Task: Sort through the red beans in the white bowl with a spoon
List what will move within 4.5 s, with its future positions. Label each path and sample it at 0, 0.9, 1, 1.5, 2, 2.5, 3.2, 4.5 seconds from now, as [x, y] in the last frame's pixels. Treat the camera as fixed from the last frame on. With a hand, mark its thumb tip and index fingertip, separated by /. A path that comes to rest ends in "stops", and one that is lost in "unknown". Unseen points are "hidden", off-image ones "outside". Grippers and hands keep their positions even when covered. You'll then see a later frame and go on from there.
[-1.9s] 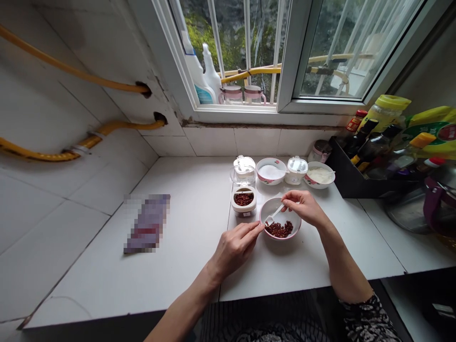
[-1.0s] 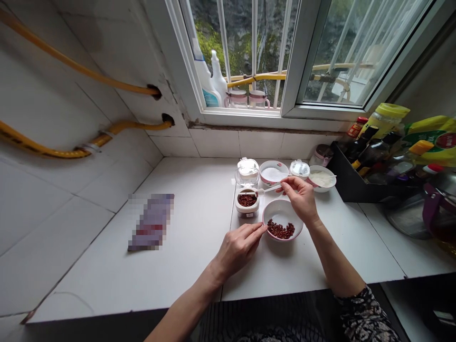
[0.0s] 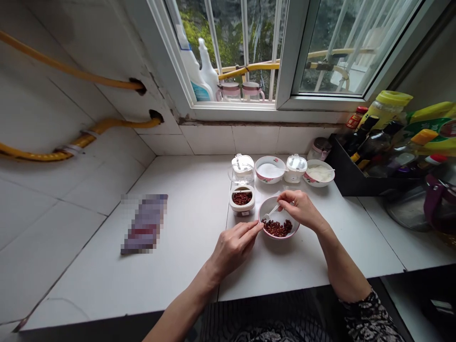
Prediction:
small white plastic spoon: [273, 212] [273, 195] [264, 188] [275, 192] [273, 213] [275, 208] [251, 191] [277, 207]
right hand: [279, 201]/[277, 207] [280, 186]/[282, 188] [275, 182]/[276, 184] [288, 186]/[286, 187] [279, 203]/[277, 208] [282, 198]/[283, 200] [265, 188]/[260, 191] [283, 197]/[284, 200]

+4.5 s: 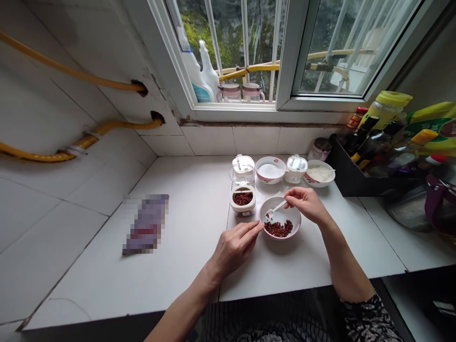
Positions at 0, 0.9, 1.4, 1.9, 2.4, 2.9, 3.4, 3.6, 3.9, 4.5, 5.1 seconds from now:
small white plastic spoon: [277, 207] [252, 192] [282, 207] [275, 211] [275, 208] [265, 188] [270, 188] [280, 204] [273, 213] [276, 209] [275, 210]
right hand: [283, 197]/[284, 200] [264, 193]/[258, 195] [290, 198]/[287, 202] [279, 201]/[278, 206] [281, 198]/[282, 200] [276, 181]/[276, 183] [282, 186]/[277, 188] [289, 195]/[285, 199] [277, 203]/[276, 210] [283, 199]/[282, 203] [281, 199]/[282, 203]

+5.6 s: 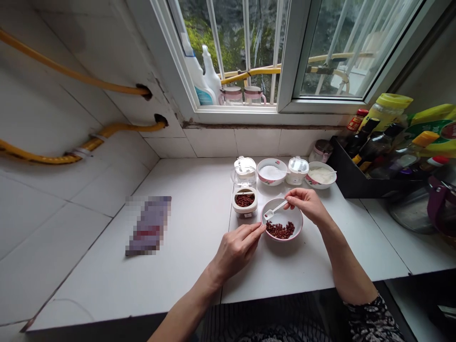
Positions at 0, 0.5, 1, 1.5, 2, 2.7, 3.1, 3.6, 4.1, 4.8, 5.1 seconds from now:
small white plastic spoon: [276, 208] [257, 192] [284, 209] [277, 214] [278, 210] [257, 193] [278, 209] [278, 212] [278, 210] [255, 196] [250, 202]
right hand: [283, 197]/[285, 199] [269, 190]/[264, 193] [291, 200]/[289, 205] [284, 203]/[283, 207] [285, 198]/[286, 201] [271, 192]/[265, 196] [286, 200]/[283, 205] [286, 200]/[285, 204] [285, 198]/[287, 201] [268, 196]/[261, 198] [267, 201]/[255, 206]

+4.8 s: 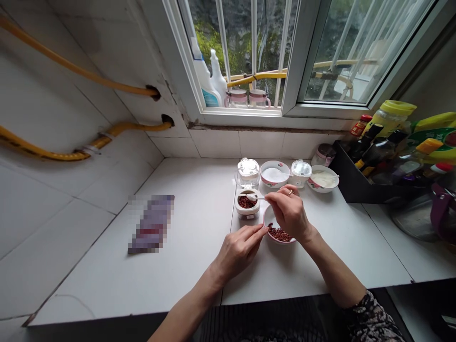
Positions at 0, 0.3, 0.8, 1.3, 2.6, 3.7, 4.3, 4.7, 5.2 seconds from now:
small white plastic spoon: [259, 198] [253, 204] [257, 200] [254, 202] [286, 214] [280, 209] [267, 196] [281, 213] [283, 210]
right hand: [272, 198]/[265, 200] [271, 203]/[259, 208] [271, 204]/[258, 205] [270, 207]/[258, 212] [295, 204]/[289, 209] [289, 198]/[288, 201] [283, 197]/[276, 198] [290, 205]/[285, 209] [292, 200]/[288, 204]

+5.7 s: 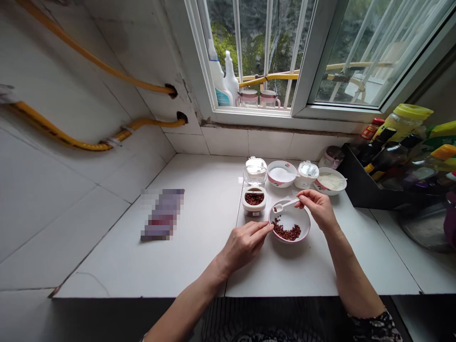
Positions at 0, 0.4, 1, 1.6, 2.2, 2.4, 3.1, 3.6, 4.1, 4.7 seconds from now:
small white plastic spoon: [286, 204] [279, 188] [286, 197] [283, 214] [285, 211] [286, 209] [266, 197] [287, 208] [283, 213] [285, 209]
right hand: [297, 195]/[297, 197] [292, 183]/[290, 185] [298, 191]/[294, 192] [292, 206]/[286, 208] [296, 201]/[292, 204] [296, 200]/[293, 202] [279, 198]/[272, 199] [298, 200]/[292, 204] [291, 203]/[287, 206] [296, 199]/[292, 201]

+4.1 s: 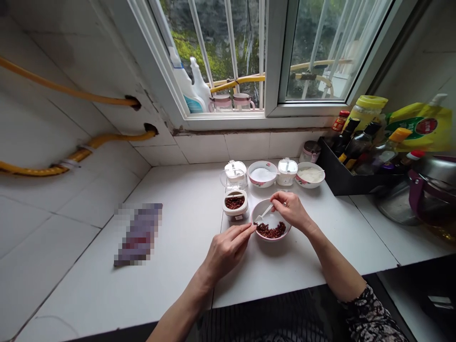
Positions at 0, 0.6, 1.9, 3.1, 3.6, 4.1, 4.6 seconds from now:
small white plastic spoon: [265, 212] [267, 208] [268, 210] [269, 207] [265, 215] [267, 203] [244, 199]
right hand: [272, 201]/[269, 204] [276, 196]/[273, 199] [276, 200]/[271, 203] [277, 195]/[276, 198] [272, 202]/[270, 206] [275, 191]/[276, 194] [256, 201]/[249, 203]

